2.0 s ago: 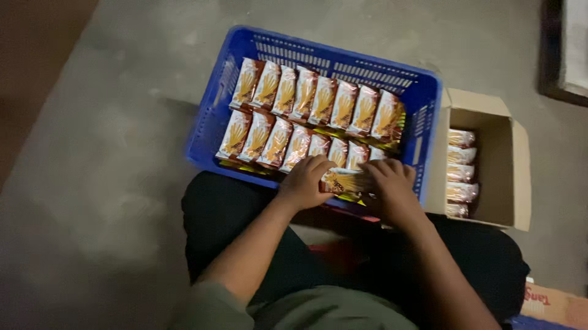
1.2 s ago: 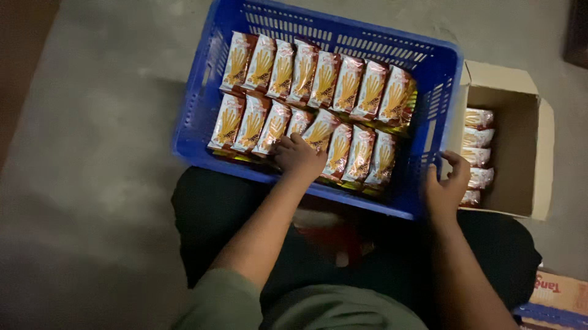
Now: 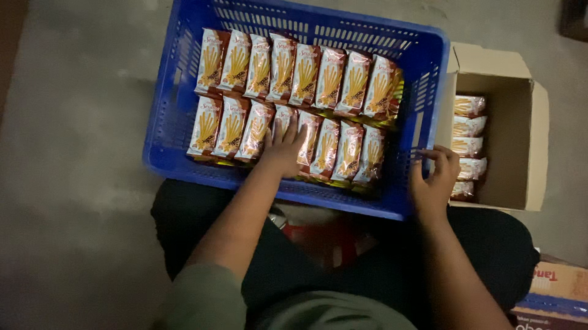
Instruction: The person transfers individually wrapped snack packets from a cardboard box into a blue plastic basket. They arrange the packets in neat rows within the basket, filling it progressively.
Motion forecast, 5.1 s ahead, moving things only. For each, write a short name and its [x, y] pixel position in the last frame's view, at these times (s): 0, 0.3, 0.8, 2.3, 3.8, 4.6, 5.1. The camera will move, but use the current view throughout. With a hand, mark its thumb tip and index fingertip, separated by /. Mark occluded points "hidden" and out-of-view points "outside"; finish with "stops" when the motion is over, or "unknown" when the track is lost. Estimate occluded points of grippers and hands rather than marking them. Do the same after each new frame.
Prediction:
white and brown snack packet: [471, 169] [471, 169] [471, 169] [437, 166] [369, 198] [331, 167] [325, 143]
left hand: [299, 164]/[301, 127] [301, 155]/[302, 129] [313, 171]/[312, 165] [301, 161]/[303, 164] [340, 226]/[344, 179] [315, 196]/[306, 177] [330, 157]/[311, 149]
right hand: [418, 161]/[422, 155] [417, 162]/[420, 155] [417, 162]/[424, 153] [457, 167]/[454, 155] [393, 228]/[395, 194] [395, 187]/[409, 162] [386, 191]/[388, 175]

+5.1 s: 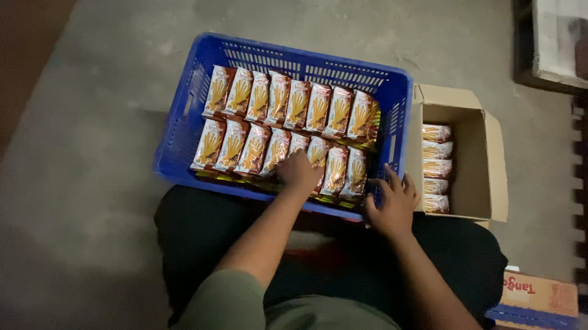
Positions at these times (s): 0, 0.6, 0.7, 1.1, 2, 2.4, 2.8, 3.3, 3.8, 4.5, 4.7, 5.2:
white and brown snack packet: [437, 169] [437, 169] [437, 169] [437, 169] [437, 169] [437, 169] [437, 169] [431, 164] [428, 166] [472, 161] [418, 177] [355, 206]
left hand: [321, 169]/[305, 163] [323, 180]/[308, 167] [323, 179]/[312, 161] [317, 177]/[315, 162] [323, 178]/[319, 164] [327, 185]/[324, 183] [323, 183]/[322, 187] [317, 182]/[316, 188] [317, 182]/[315, 189] [324, 182]/[321, 184] [330, 190]/[331, 177] [337, 218]/[345, 190]
right hand: [369, 198]/[371, 184] [371, 197]/[371, 189] [371, 197]/[370, 189] [371, 197]/[370, 189] [372, 194]/[373, 188] [412, 180]/[409, 171] [460, 163]/[462, 155] [430, 183]/[445, 159] [430, 176]/[439, 165] [464, 189]/[478, 182] [425, 206]/[437, 189] [370, 224]/[370, 199]

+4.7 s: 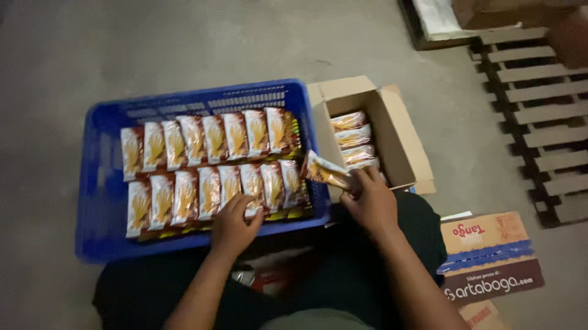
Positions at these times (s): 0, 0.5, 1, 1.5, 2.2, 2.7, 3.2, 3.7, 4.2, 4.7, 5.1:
white and brown snack packet: [328, 171] [279, 219] [274, 214] [264, 178] [272, 182] [276, 185] [273, 183] [276, 186] [276, 185] stops
left hand: [260, 210]/[256, 198] [270, 235]/[266, 207] [266, 230]/[264, 211] [273, 192]/[260, 195] [275, 196]/[264, 189] [276, 193]/[265, 191] [275, 197]/[267, 193] [276, 198]/[265, 189] [279, 202]/[271, 180] [273, 204]/[271, 200] [274, 210]/[272, 212]
right hand: [347, 194]/[351, 175] [301, 230]/[291, 208] [299, 222]/[282, 195] [308, 207]/[311, 173] [312, 210]/[311, 179] [313, 209]/[313, 179] [313, 208]/[312, 178] [313, 212]/[313, 180] [312, 212]/[312, 179] [312, 209]/[314, 174] [337, 188]/[340, 165]

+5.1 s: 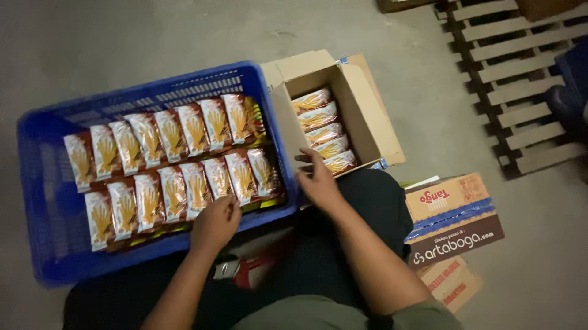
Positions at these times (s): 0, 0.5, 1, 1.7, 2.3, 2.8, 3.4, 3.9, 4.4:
white and brown snack packet: [318, 117] [318, 117] [311, 115] [317, 115] [293, 171] [241, 230] [235, 169] [257, 171] [257, 170]
left hand: [237, 206]/[237, 208] [234, 205]/[235, 206] [230, 207]/[231, 212] [229, 202]/[230, 206] [238, 213]/[229, 193] [242, 244]/[234, 222] [248, 185]/[228, 183] [255, 184]/[250, 180] [263, 185]/[250, 163]
right hand: [301, 175]/[301, 151] [333, 128]/[332, 115] [329, 121]/[324, 102] [336, 124]/[332, 117] [318, 191]/[321, 167] [268, 234]/[249, 205] [288, 181]/[282, 176] [291, 181]/[284, 181] [291, 182]/[284, 181]

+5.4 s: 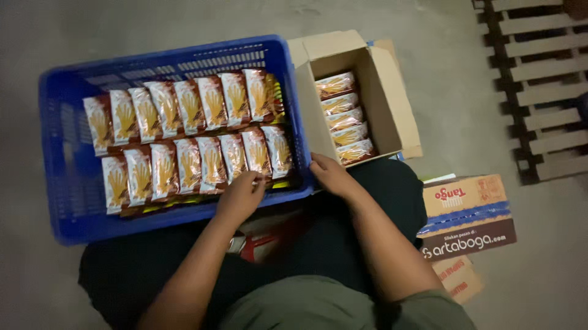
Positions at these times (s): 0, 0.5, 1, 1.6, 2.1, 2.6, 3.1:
white and brown snack packet: [334, 85] [334, 85] [327, 84] [328, 85] [328, 86] [336, 78] [287, 156]
left hand: [264, 180]/[262, 177] [263, 178]/[263, 184] [261, 181]/[259, 185] [260, 183]/[259, 185] [260, 182]/[259, 184] [260, 175]/[259, 181] [267, 192]/[252, 161]
right hand: [308, 161]/[303, 155] [346, 108]/[347, 102] [344, 99]/[346, 71] [344, 96]/[345, 84] [350, 96]/[346, 77] [355, 94]/[360, 85] [319, 165]/[314, 146]

